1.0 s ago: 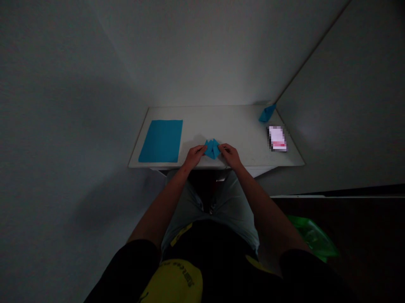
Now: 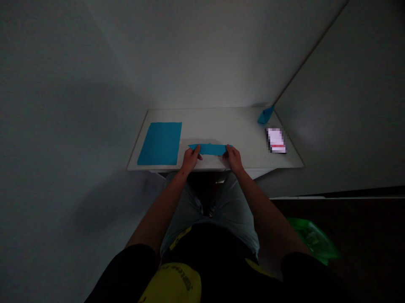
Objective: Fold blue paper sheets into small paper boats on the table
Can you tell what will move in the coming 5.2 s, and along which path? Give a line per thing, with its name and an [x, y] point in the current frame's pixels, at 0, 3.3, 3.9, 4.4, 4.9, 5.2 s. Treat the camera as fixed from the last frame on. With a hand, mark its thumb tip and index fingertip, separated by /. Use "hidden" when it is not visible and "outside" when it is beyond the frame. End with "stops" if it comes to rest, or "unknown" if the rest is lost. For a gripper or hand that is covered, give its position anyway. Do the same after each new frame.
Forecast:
blue paper boat: [209, 150] [250, 114] stops
blue paper sheet / boat: [161, 143] [194, 151] [199, 149] [204, 156] [207, 154] [207, 156]
left hand: [201, 144]/[199, 155] [187, 160]/[194, 155] [192, 151]/[191, 141] [195, 171]/[196, 157] [197, 157]/[195, 154] [201, 158]/[198, 149]
right hand: [225, 144]/[225, 153] [253, 154]/[253, 147] [201, 158]/[200, 149] [214, 172]/[210, 156] [217, 157]/[215, 153] [215, 155]/[213, 146]

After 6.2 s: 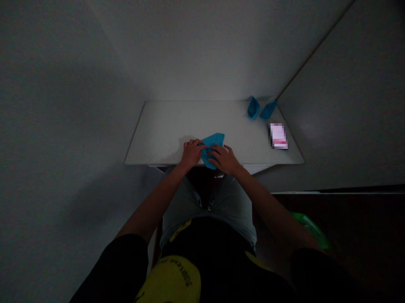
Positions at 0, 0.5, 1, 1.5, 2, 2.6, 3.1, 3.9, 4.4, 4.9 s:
blue paper sheet / boat: [212, 148] [207, 150] [209, 152] [209, 152] [209, 157] [209, 149] [210, 155] stops
left hand: [201, 149]/[208, 148] [201, 163]/[203, 152] [197, 154]/[200, 151] [206, 161]/[208, 153] [198, 163]/[200, 160] [196, 146]/[190, 135] [197, 161]/[199, 151] [197, 158]/[196, 148] stops
right hand: [209, 160]/[206, 154] [213, 160]/[213, 147] [218, 154]/[217, 153] [217, 155]/[213, 151] [224, 164]/[219, 160] [221, 145]/[222, 137] [222, 161]/[218, 150] [224, 154]/[221, 148] [224, 157]/[221, 146] [225, 158]/[222, 146]

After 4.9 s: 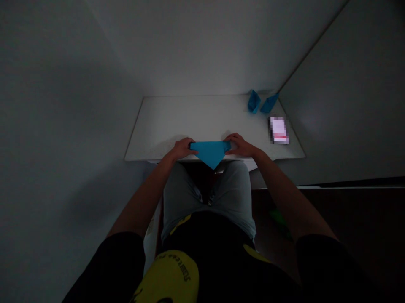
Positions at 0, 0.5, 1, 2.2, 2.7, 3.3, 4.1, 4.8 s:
blue paper sheet / boat: [211, 152] [211, 151] [211, 152] [211, 152] [211, 152] [211, 150] [211, 159] [208, 135]
left hand: [197, 153]/[195, 144] [197, 153]/[195, 144] [197, 153]/[195, 144] [197, 153]/[196, 145] [198, 153]/[196, 145] [197, 152]/[196, 146] [195, 160]/[196, 156] [196, 143]/[194, 140]
right hand: [225, 153]/[222, 142] [226, 150]/[225, 149] [226, 151]/[226, 148] [227, 149]/[226, 149] [225, 147]/[224, 146] [225, 145]/[221, 138] [225, 160]/[225, 155] [224, 138]/[225, 136]

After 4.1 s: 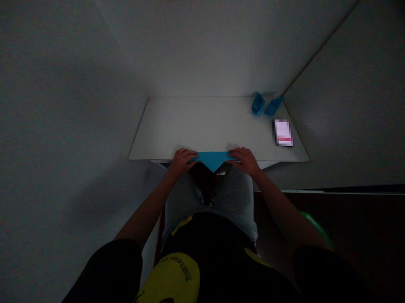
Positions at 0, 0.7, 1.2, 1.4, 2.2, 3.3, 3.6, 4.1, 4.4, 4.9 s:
blue paper sheet / boat: [213, 160] [211, 137] [211, 140] [211, 139] [211, 143] [211, 148] [211, 149] [212, 159] [213, 143] [214, 142]
left hand: [198, 161]/[199, 157] [199, 144]/[197, 141] [201, 145]/[198, 141] [201, 146]/[198, 140] [200, 141]/[195, 144] [205, 148]/[205, 148] [204, 147]/[205, 141] [202, 161]/[210, 155] [205, 142]/[206, 138] [209, 146]/[206, 138]
right hand: [227, 162]/[228, 157] [227, 140]/[228, 138] [224, 145]/[226, 140] [223, 145]/[226, 140] [221, 145]/[225, 144] [219, 147]/[218, 147] [219, 145]/[215, 141] [218, 166]/[214, 153] [220, 143]/[219, 139] [222, 141]/[222, 138]

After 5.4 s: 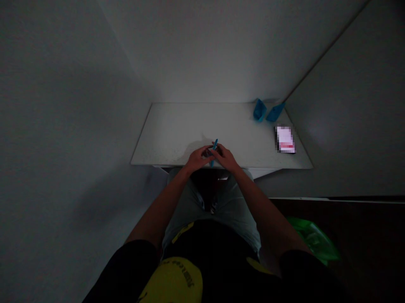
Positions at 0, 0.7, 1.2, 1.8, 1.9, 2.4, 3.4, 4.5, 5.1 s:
blue paper sheet / boat: [214, 150] [214, 151] [212, 149] [212, 151] [213, 150] [212, 151] [211, 147] [207, 158] [206, 159]
left hand: [215, 157]/[213, 147] [212, 155]/[212, 146] [206, 150]/[208, 148] [206, 146]/[207, 148] [204, 144]/[206, 147] [208, 147]/[206, 149] [204, 144]/[201, 148] [193, 140]/[197, 148] [195, 140]/[197, 150]
right hand: [210, 151]/[211, 145] [214, 150]/[214, 140] [219, 147]/[216, 147] [217, 148]/[219, 149] [219, 146]/[220, 148] [218, 147]/[220, 149] [218, 147]/[225, 146] [221, 169]/[219, 163] [219, 173]/[217, 168]

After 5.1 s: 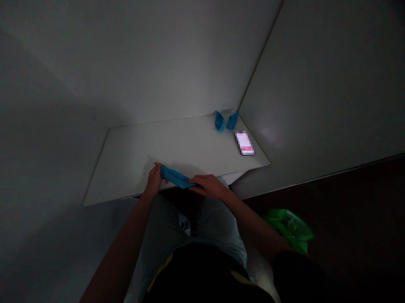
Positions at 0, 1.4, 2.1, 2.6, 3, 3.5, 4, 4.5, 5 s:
blue paper boat: [219, 121] [219, 121] [201, 133] [174, 167] [177, 173] [178, 173] [175, 171] [177, 171] [176, 163]
blue paper sheet / boat: [175, 178] [241, 122] stops
left hand: [158, 161]/[165, 170] [164, 165]/[160, 159] [165, 163]/[163, 159] [167, 160]/[168, 157] [169, 162]/[173, 166] [174, 164]/[172, 163] [170, 160]/[171, 161] [177, 163]/[170, 158] [168, 164]/[170, 169]
right hand: [190, 190]/[187, 185] [220, 137]/[221, 131] [206, 144]/[206, 144] [183, 181]/[182, 183] [176, 165]/[181, 162] [180, 165]/[183, 166] [180, 168]/[182, 166] [180, 163]/[182, 158] [181, 162]/[183, 158]

